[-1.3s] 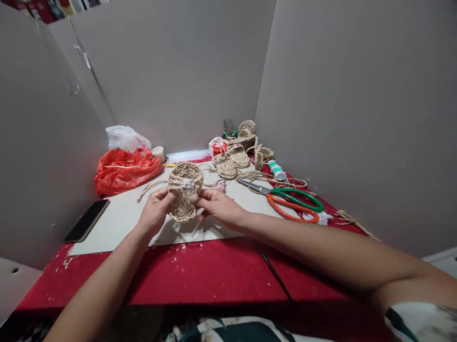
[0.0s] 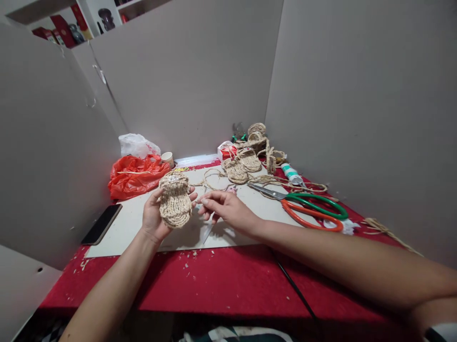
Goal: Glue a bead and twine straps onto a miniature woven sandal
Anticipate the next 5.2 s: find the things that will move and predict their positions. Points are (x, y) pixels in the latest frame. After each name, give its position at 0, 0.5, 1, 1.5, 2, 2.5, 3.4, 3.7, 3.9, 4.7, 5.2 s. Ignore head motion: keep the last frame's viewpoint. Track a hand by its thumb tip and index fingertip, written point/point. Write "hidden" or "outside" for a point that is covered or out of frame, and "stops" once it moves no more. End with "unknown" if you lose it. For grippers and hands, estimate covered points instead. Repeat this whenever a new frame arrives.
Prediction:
miniature woven sandal with bead: (176, 199) (175, 202) (176, 203) (188, 208) (186, 207) (189, 207) (204, 190) (205, 192) (206, 193) stops
left hand: (166, 189)/(185, 183) (160, 184)/(184, 184) (161, 188)/(181, 186) (176, 191)/(194, 195) (175, 190)/(193, 194) (175, 189)/(196, 190) (192, 202)/(182, 195) (192, 204)/(189, 197) (191, 203)/(191, 200) (194, 204)/(191, 206) (191, 204)/(193, 201)
right hand: (200, 202)/(198, 205) (196, 225)/(185, 206) (195, 231)/(182, 202) (194, 238)/(180, 207) (197, 218)/(196, 221) (191, 218)/(190, 220) (200, 199)/(199, 199) (199, 201)/(197, 199) (198, 204)/(197, 200) (197, 205)/(197, 204) (199, 202)/(198, 205)

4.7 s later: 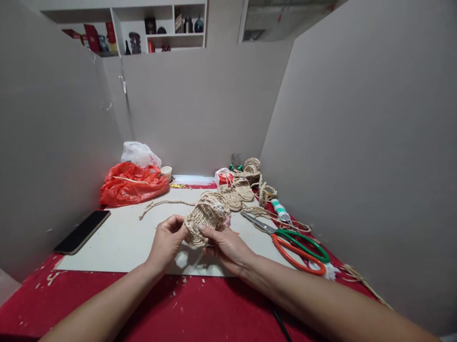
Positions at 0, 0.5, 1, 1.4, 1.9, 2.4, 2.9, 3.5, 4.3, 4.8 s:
miniature woven sandal with bead: (206, 219) (207, 218) (199, 214) (211, 218) (207, 223) (205, 225) (204, 226) (200, 227) (194, 206) (204, 202)
left hand: (195, 225)/(191, 226) (192, 223)/(193, 221) (189, 222)/(189, 219) (198, 234)/(201, 229) (199, 234)/(201, 233) (197, 232)/(198, 231) (196, 233)/(196, 234) (191, 231)/(191, 235) (179, 215)/(177, 213) (176, 211)/(172, 209)
right hand: (197, 226)/(196, 224) (200, 223)/(196, 226) (207, 225)/(200, 221) (206, 230)/(199, 229) (203, 230)/(200, 237) (204, 230)/(195, 230) (203, 233)/(194, 235) (197, 223)/(200, 243) (199, 215)/(198, 223) (206, 210)/(207, 216)

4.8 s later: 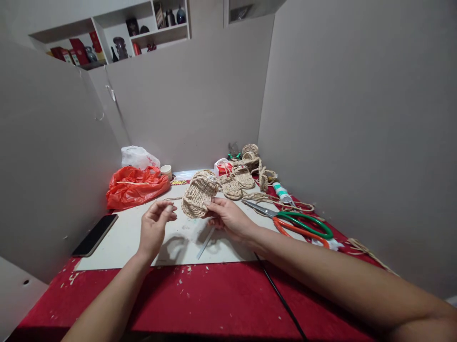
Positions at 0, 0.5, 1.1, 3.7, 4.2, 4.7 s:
miniature woven sandal with bead: (200, 196) (186, 223) (182, 227) (191, 216) stops
left hand: (173, 207)/(171, 205) (163, 201)/(173, 209) (164, 204)/(189, 202) (200, 245)/(190, 258) (205, 239)/(189, 238) (209, 236)/(194, 240)
right hand: (201, 203)/(204, 208) (190, 235)/(195, 237) (188, 231)/(195, 239) unknown

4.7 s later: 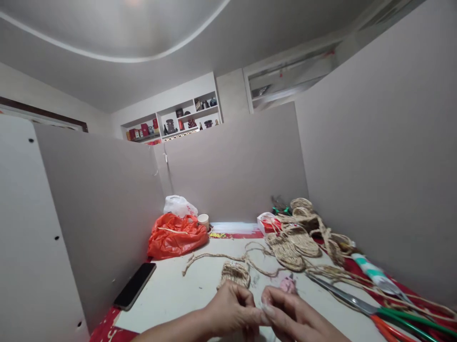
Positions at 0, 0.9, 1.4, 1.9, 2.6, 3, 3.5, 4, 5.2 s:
pink hot glue gun: (288, 288) (288, 288) (288, 288) (288, 288) (288, 288) (293, 301) (312, 283) (315, 276) (381, 310)
left hand: (270, 317)/(249, 320) (230, 250)/(224, 258) (216, 258)/(216, 257) (228, 268)/(224, 262) (263, 277)/(259, 270) (259, 274)/(253, 269) (253, 278)/(249, 273) (239, 278)/(235, 274) (215, 259)/(213, 260)
right hand: (259, 304)/(270, 323) (287, 294)/(306, 321) unknown

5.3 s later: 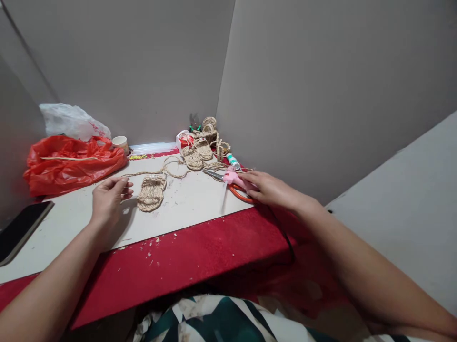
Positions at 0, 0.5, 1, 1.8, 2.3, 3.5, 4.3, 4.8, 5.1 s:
miniature woven sandal with bead: (151, 193) (151, 193) (140, 181) (135, 184) (129, 185) (121, 183) (129, 189) (136, 193) (139, 193)
left hand: (128, 181)/(126, 182) (130, 184)/(128, 184) (128, 180)/(127, 177) (117, 170)/(148, 172) (108, 168)/(143, 170) (95, 168)/(133, 169) (106, 171)/(144, 175) (115, 174)/(148, 174) (118, 178)/(151, 179)
right hand: (239, 185)/(231, 177) (172, 195)/(172, 190) (147, 183)/(152, 184) (145, 188)/(151, 189) (146, 184)/(145, 183) (149, 172)/(148, 179) (131, 130)/(114, 142) (136, 142)/(111, 151) (137, 143)/(115, 152)

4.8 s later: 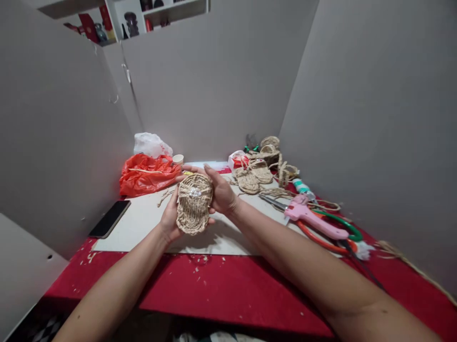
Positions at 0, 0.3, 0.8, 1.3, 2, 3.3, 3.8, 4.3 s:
miniature woven sandal with bead: (194, 203) (197, 204) (201, 198) (203, 196) (188, 192) (173, 189) (172, 188) (177, 187)
left hand: (180, 185)/(206, 188) (181, 188)/(209, 193) (176, 187)/(196, 191) (193, 194)/(201, 195) (190, 195)/(190, 189) (172, 189)/(174, 185) (171, 186)/(174, 184) (179, 190)/(179, 186)
right hand: (204, 161)/(182, 167) (204, 162)/(185, 168) (212, 156)/(195, 163) (216, 156)/(199, 164) (214, 158)/(207, 165) (194, 185)/(193, 180) (185, 204)/(182, 188) (187, 197)/(190, 198)

